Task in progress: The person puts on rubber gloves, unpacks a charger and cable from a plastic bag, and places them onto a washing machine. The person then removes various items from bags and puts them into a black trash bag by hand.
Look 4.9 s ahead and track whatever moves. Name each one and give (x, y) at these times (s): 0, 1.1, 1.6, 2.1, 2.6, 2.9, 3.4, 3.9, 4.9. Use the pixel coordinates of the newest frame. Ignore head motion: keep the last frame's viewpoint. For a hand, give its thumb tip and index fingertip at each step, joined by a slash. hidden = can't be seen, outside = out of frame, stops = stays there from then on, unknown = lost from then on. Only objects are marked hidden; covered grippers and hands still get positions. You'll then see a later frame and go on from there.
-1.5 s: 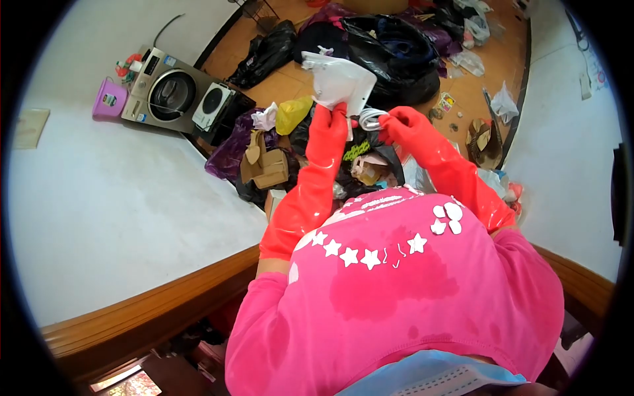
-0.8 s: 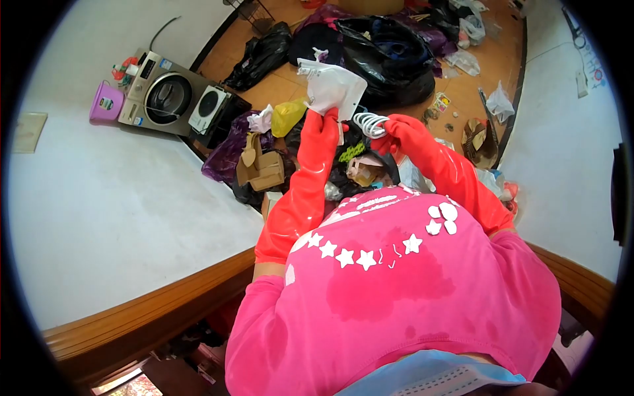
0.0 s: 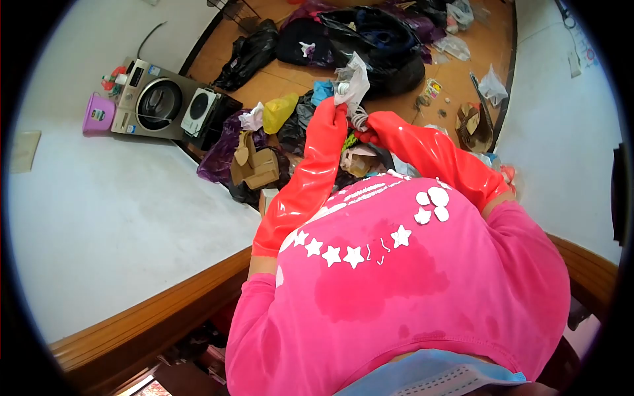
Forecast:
white translucent plastic pouch: (352, 84) (348, 88) (348, 90) (355, 102) (347, 104) (343, 105) (333, 99) (332, 89) (339, 111)
coiled white cable: (360, 120) (372, 127) (393, 132) (401, 122) (395, 130) (393, 136) (370, 129) (373, 125) (386, 139)
white charger plug: (343, 90) (339, 95) (340, 95) (346, 104) (337, 104) (334, 104) (338, 102) (341, 92) (342, 118)
left hand: (340, 109)/(340, 103) (338, 115)/(338, 107) (337, 115)/(339, 108) (332, 121)/(332, 109) (316, 118)/(318, 108) (310, 113)/(310, 109) (310, 105)/(313, 90) (325, 117)/(336, 97) (336, 150)/(338, 146)
right hand: (362, 124)/(357, 130) (367, 129)/(354, 135) (383, 141)/(366, 133) (397, 127)/(379, 117) (409, 120)/(379, 111) (395, 110)/(371, 115) (366, 114)/(355, 112) (367, 106)/(350, 100) (372, 127)/(356, 120)

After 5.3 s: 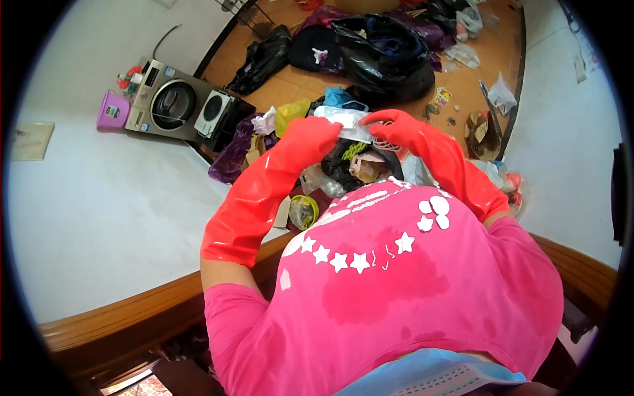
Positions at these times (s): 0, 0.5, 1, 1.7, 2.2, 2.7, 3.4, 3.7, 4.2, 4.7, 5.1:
white translucent plastic pouch: (345, 122) (353, 128) (342, 134) (338, 135) (336, 139) (342, 136) (354, 126) (358, 126) (326, 109) (330, 147) (333, 158)
coiled white cable: (386, 141) (380, 143) (385, 144) (399, 142) (390, 137) (382, 131) (387, 121) (382, 121) (372, 121) (381, 117) (388, 119)
white charger plug: hidden hidden hidden (336, 138) (338, 140) (342, 135) (349, 119) (361, 121) (383, 126) (396, 124) (403, 125)
left hand: (334, 140)/(336, 133) (337, 138)/(338, 128) (333, 119)/(339, 116) (317, 116)/(322, 112) (301, 111)/(324, 121) (320, 137)/(337, 147) (328, 125)/(332, 122) (340, 122)/(339, 115) (306, 107)/(304, 107) (316, 150)/(316, 156) (333, 164)/(328, 170)
right hand: (373, 132)/(364, 126) (364, 130)/(354, 125) (370, 133)/(362, 137) (379, 139)/(369, 128) (370, 127)/(366, 127) (358, 117)/(358, 119) (379, 106)/(371, 101) (360, 130)/(352, 116) (367, 137)/(361, 116) (396, 105)/(377, 104) (403, 108)/(386, 105)

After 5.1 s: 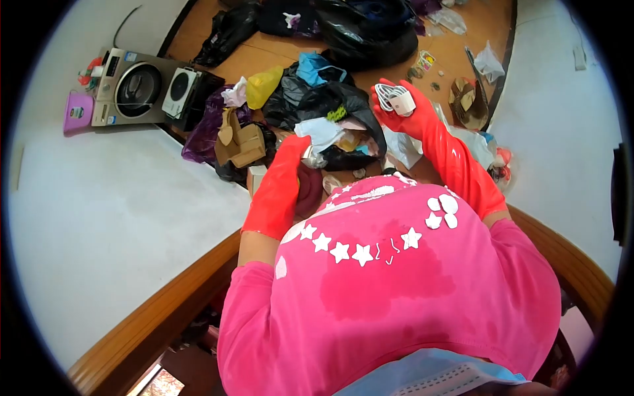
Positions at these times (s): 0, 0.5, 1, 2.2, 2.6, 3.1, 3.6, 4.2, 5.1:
white translucent plastic pouch: (318, 133) (322, 131) (353, 108) stops
coiled white cable: (386, 96) (390, 99) (380, 96) (349, 112) (361, 109) (425, 79) (432, 72) (397, 101) (423, 81)
white charger plug: (403, 103) (406, 110) (395, 105) (343, 132) (341, 134) (333, 139) (320, 134) (277, 149) (261, 160)
left hand: (318, 140)/(313, 146) (320, 136)/(318, 143) (332, 108)/(338, 115) (324, 101)/(350, 95) (318, 102)/(351, 95) (309, 114)/(333, 105) (289, 111)/(315, 98) (249, 127)/(262, 108) (240, 150)/(249, 135)
right hand: (403, 84)/(384, 81) (407, 90)/(388, 87) (385, 96)/(377, 87) (360, 101)/(346, 89) (371, 95)/(356, 83) (420, 72)/(397, 60) (422, 68)/(396, 55) (406, 90)/(389, 69) (428, 73)/(419, 61)

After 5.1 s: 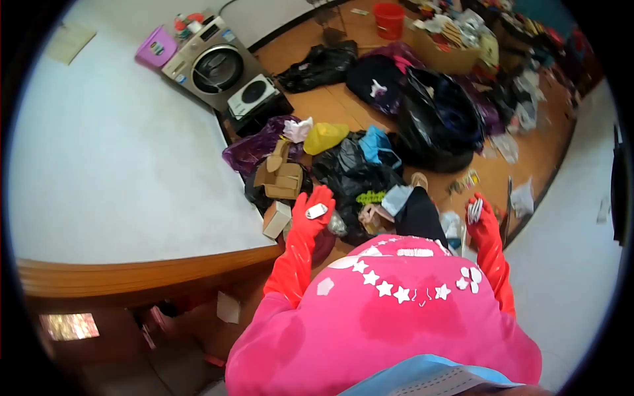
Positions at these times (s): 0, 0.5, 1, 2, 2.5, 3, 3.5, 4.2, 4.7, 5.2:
coiled white cable: (475, 210) (482, 106) (471, 72) (317, 6) (266, 13) (208, 6) (203, 11) (203, 11) hidden hidden
white charger plug: (317, 211) (375, 102) (317, 114) (278, 59) (246, 67) (230, 46) (219, 21) (205, 8) hidden hidden
left hand: (303, 192)/(318, 184) (360, 88)/(373, 85) (301, 103)/(310, 101) (268, 56)/(277, 54) (234, 67)/(239, 65) (220, 48)/(224, 47) (212, 29)/(218, 27) (218, 40)/(225, 39) (290, 96)/(300, 99) (348, 79)/(353, 77)
right hand: (481, 203)/(477, 190) (485, 102)/(479, 97) (474, 67)/(468, 64) (318, 2)/(315, 5) (265, 11)/(261, 12) (209, 4)/(207, 6) (221, 13)/(214, 13) (205, 7)/(205, 8) (214, 17)/(212, 20) (247, 44)/(247, 44)

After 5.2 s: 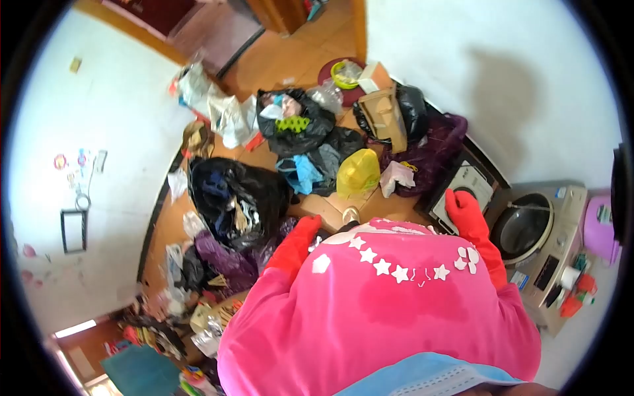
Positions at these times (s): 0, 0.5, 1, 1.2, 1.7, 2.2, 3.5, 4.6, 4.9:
white translucent plastic pouch: (270, 112) (270, 112) (270, 112) (270, 112) (270, 112) (270, 112) (269, 109) (289, 129) (293, 135)
black trash bag: (295, 123) (295, 123) (295, 123) (295, 123) (295, 123) (295, 123) (285, 114) (287, 117) (289, 122)
left hand: (319, 216)/(317, 225) (289, 261)/(298, 269) (289, 257)/(298, 264) (287, 254)/(295, 262) (260, 232)/(267, 240) (259, 235)/(266, 244) (276, 126)/(263, 133) (271, 108)/(266, 111) (279, 117)/(264, 117)
right hand: (450, 194)/(455, 204) (380, 174)/(393, 179) (401, 172)/(410, 178) (421, 182)/(428, 188) (390, 151)/(393, 156) (402, 152)/(407, 151) (278, 109)/(272, 100) (285, 123)/(281, 124) (287, 129)/(285, 130)

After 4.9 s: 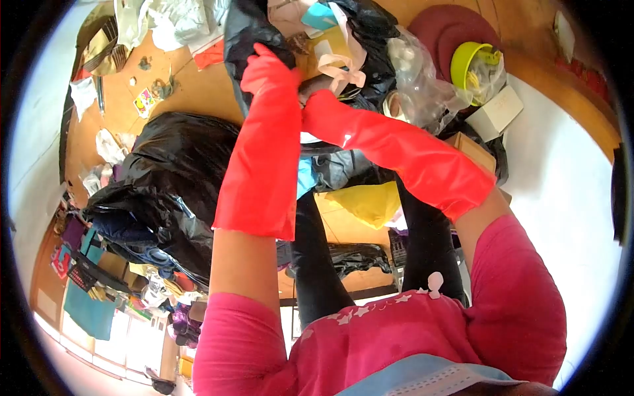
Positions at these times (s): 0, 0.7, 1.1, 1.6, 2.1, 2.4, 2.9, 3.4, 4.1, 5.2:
white translucent plastic pouch: (309, 136) (309, 93) (319, 69) (320, 61) (301, 71) (315, 79) (324, 101) (318, 85) hidden hidden
black trash bag: (307, 54) (304, 65) (297, 69) (293, 71) (305, 74) (308, 74) (312, 78) (311, 79) stops
pale pink paper bag: (325, 49) (325, 49) (286, 66) (287, 67) (290, 76) (290, 76) (290, 76) (290, 76) (290, 76) (291, 83)
yellow padded package: (327, 49) (327, 49) (327, 49) (327, 49) (327, 49) (327, 49) (327, 49) (327, 49) (322, 68) (317, 44)
left hand: (296, 71)/(254, 50) (265, 92)/(254, 94) (262, 91)/(254, 94) (263, 85)/(255, 89) (268, 83)/(258, 85) (267, 87)/(258, 89) (273, 92)/(263, 91) (277, 96)/(266, 98) stops
right hand: (300, 118)/(296, 113) (331, 90)/(314, 87) (314, 38)/(315, 36) (301, 41)/(302, 40) (327, 75)/(324, 74) (344, 91)/(341, 89) (362, 115)/(358, 109) (356, 87)/(346, 78) (344, 67)/(322, 51) (343, 56)/(344, 49)

